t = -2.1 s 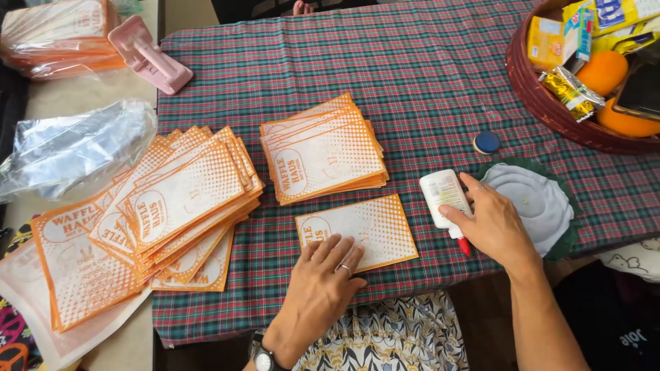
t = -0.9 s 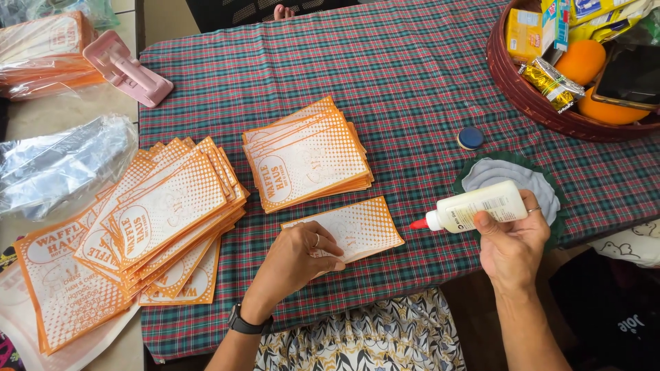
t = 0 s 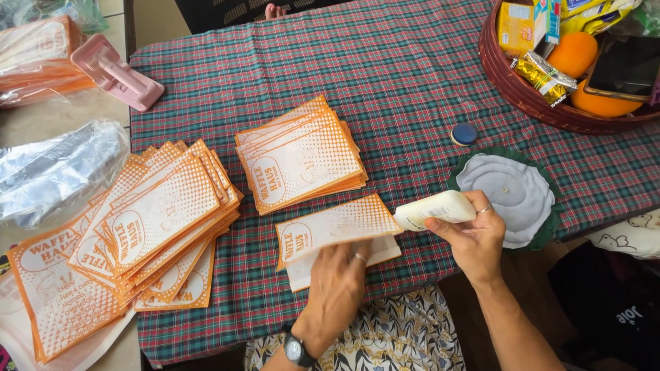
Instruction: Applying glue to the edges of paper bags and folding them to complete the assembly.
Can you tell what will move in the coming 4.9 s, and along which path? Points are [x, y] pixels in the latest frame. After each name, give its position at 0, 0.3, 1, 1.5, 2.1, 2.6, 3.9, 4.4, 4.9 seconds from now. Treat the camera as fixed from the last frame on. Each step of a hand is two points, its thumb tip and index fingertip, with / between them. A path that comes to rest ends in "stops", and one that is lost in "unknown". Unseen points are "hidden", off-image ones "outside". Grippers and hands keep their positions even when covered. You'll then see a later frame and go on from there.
white glue bottle with red tip: [433, 211] [418, 180] [416, 186] [437, 215] [444, 233] [336, 267] [416, 215] stops
left hand: [348, 260]/[368, 236] [365, 245]/[357, 214] [376, 276]/[353, 208] [377, 279]/[357, 215] [365, 260]/[348, 235] [345, 229]/[359, 218] [300, 295]/[308, 276] [304, 291]/[307, 276] [356, 251]/[364, 232]
right hand: [429, 221]/[447, 208] [410, 188]/[430, 175] [410, 195]/[430, 181] [429, 228]/[445, 209] [442, 245]/[460, 227] [348, 281]/[356, 255] [384, 272]/[377, 262] [374, 269]/[370, 254] [384, 265]/[366, 213]

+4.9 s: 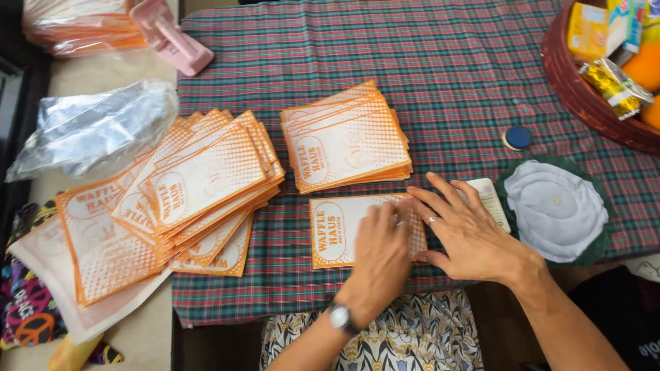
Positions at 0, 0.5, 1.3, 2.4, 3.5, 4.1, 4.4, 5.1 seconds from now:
white glue bottle with red tip: [489, 203] [489, 203] [489, 203] [489, 203] [439, 211] [434, 224] [423, 178] [457, 242]
orange and white Waffle Haus paper bag: [367, 230] [358, 225] [379, 218] [341, 132] stops
orange and white Waffle Haus paper bag: [208, 175] [208, 175] [245, 200] [346, 221] [335, 230] [334, 226] [334, 218] [335, 224]
left hand: [391, 238]/[402, 220] [316, 224]/[296, 197] [202, 244]/[216, 200] [408, 270]/[405, 252] [386, 264]/[360, 194] [384, 269]/[360, 190] [381, 277]/[359, 190] [375, 252]/[362, 194]
right hand: [418, 256]/[407, 201] [424, 255]/[409, 196] [426, 250]/[397, 229] [413, 237]/[385, 217] [428, 224]/[443, 214] [425, 235]/[440, 224] [410, 188]/[430, 177] [447, 256]/[463, 235]

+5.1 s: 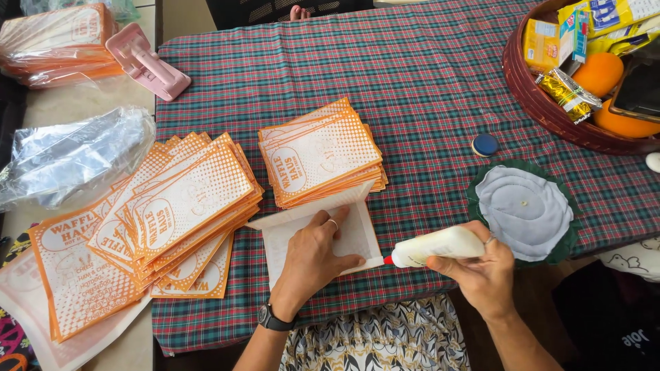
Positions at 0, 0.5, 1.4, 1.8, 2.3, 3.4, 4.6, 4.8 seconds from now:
white glue bottle with red tip: [436, 247] [371, 259] [440, 206] stops
orange and white Waffle Haus paper bag: [320, 237] [318, 220] [322, 243] [320, 244] [318, 244] [321, 247] [320, 147] [320, 147]
orange and white Waffle Haus paper bag: [196, 197] [196, 197] [196, 197] [196, 197] [196, 197] [196, 197] [346, 247] [344, 246]
left hand: [361, 262]/[345, 206] [344, 232]/[351, 209] [365, 303]/[354, 304] [299, 300]/[305, 286] [300, 292]/[304, 278] [265, 246]/[249, 226] [328, 264]/[313, 231] [356, 290]/[341, 236]
right hand: [429, 261]/[444, 240] [365, 274]/[375, 254] [430, 202]/[448, 158] [386, 274]/[380, 261] [376, 273]/[367, 263] [375, 271]/[357, 210] [413, 253]/[398, 228] [413, 248]/[394, 224]

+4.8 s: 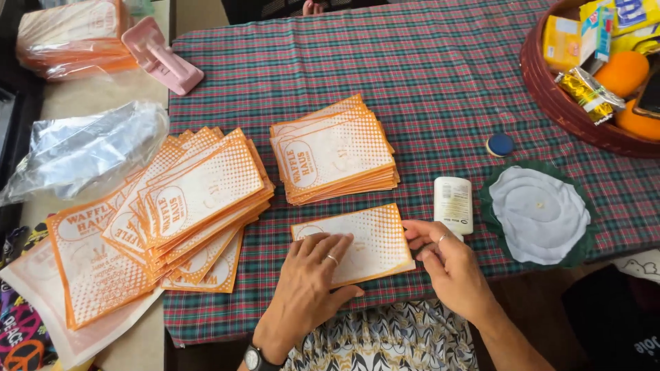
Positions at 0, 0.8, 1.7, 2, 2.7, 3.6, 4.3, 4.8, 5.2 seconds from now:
white glue bottle with red tip: [453, 208] [447, 212] [428, 200] [442, 233] [470, 249] [341, 272] [442, 198] stops
orange and white Waffle Haus paper bag: [353, 246] [345, 236] [341, 225] [339, 221] [342, 221] [341, 216] [353, 247] [344, 247] [344, 246]
left hand: [364, 291]/[350, 236] [389, 259]/[364, 214] [394, 292]/[362, 213] [392, 294]/[361, 211] [390, 272]/[362, 210] [355, 229]/[368, 223] [351, 304]/[347, 296] [332, 296]/[336, 283] [333, 294]/[334, 282]
right hand: [423, 250]/[404, 225] [436, 219]/[445, 199] [428, 208]/[444, 193] [441, 243]/[455, 225] [472, 261]/[488, 237] [346, 284]/[353, 260] [437, 224]/[441, 218] [402, 277]/[396, 265] [397, 266]/[394, 255]

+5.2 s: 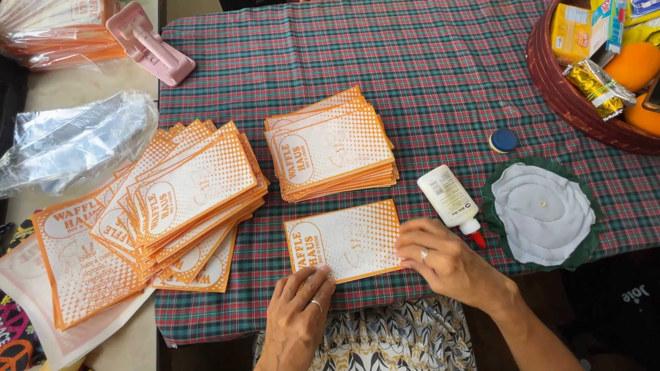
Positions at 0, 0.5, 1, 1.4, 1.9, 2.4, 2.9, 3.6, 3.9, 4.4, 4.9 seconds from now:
white glue bottle with red tip: [449, 199] [449, 199] [449, 199] [449, 199] [449, 199] [449, 199] [445, 194] [439, 219] [432, 189] [453, 254] [447, 250]
orange and white Waffle Haus paper bag: [344, 242] [350, 245] [349, 242] [331, 144] [327, 137] stops
orange and white Waffle Haus paper bag: [199, 182] [199, 182] [199, 182] [349, 284] [346, 239] [346, 235] [342, 243] [338, 234] [341, 228] stops
left hand: [333, 291]/[334, 278] [370, 242]/[381, 221] [281, 250]/[273, 219] [349, 292]/[369, 258] [252, 229]/[198, 184] [353, 269]/[343, 234] [356, 240]/[370, 227] [394, 274]/[370, 195] [392, 282]/[368, 197] [389, 285]/[367, 199] [378, 262]/[371, 204]
right hand: [399, 262]/[396, 252] [407, 262]/[389, 209] [404, 263]/[383, 205] [379, 171]/[352, 144] [405, 258]/[391, 230] [415, 240]/[409, 234] [435, 210]/[464, 162] [432, 234]/[451, 212] [422, 199]/[442, 185] [445, 268]/[456, 246] [441, 264]/[458, 244]

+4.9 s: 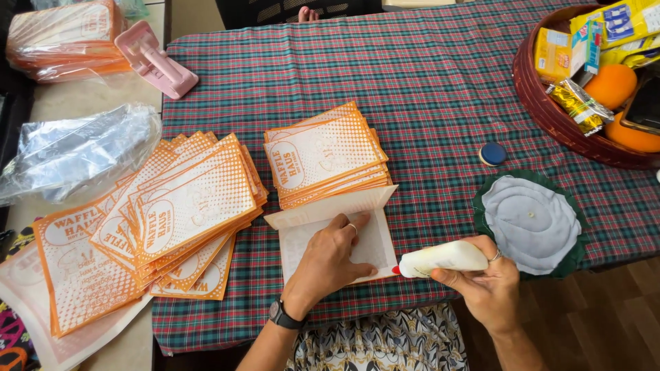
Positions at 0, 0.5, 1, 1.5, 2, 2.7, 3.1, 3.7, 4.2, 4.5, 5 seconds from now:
white glue bottle with red tip: [441, 260] [335, 284] [445, 214] [441, 210] stops
orange and white Waffle Haus paper bag: [335, 237] [336, 219] [334, 251] [336, 246] [335, 247] [342, 250] [335, 251] [338, 206] [330, 149] stops
orange and white Waffle Haus paper bag: [199, 200] [199, 200] [199, 200] [199, 200] [199, 200] [199, 200] [199, 200] [272, 273] [341, 253] [344, 251] [342, 258]
left hand: [374, 272]/[367, 215] [361, 219]/[352, 249] [375, 263]/[372, 249] [303, 298]/[316, 282] [307, 292]/[315, 280] [348, 247]/[357, 219] [273, 257]/[272, 225] [235, 277]/[234, 247] [342, 278]/[322, 237] [360, 297]/[345, 247] [366, 257]/[360, 233]
right hand: [435, 273]/[451, 254] [332, 302]/[339, 272] [441, 203]/[447, 188] [396, 282]/[393, 269] [392, 277]/[383, 270] [392, 275]/[377, 217] [392, 269]/[377, 227] [381, 224]/[365, 215] [417, 252]/[401, 230] [415, 259]/[399, 244] [423, 224]/[415, 204]

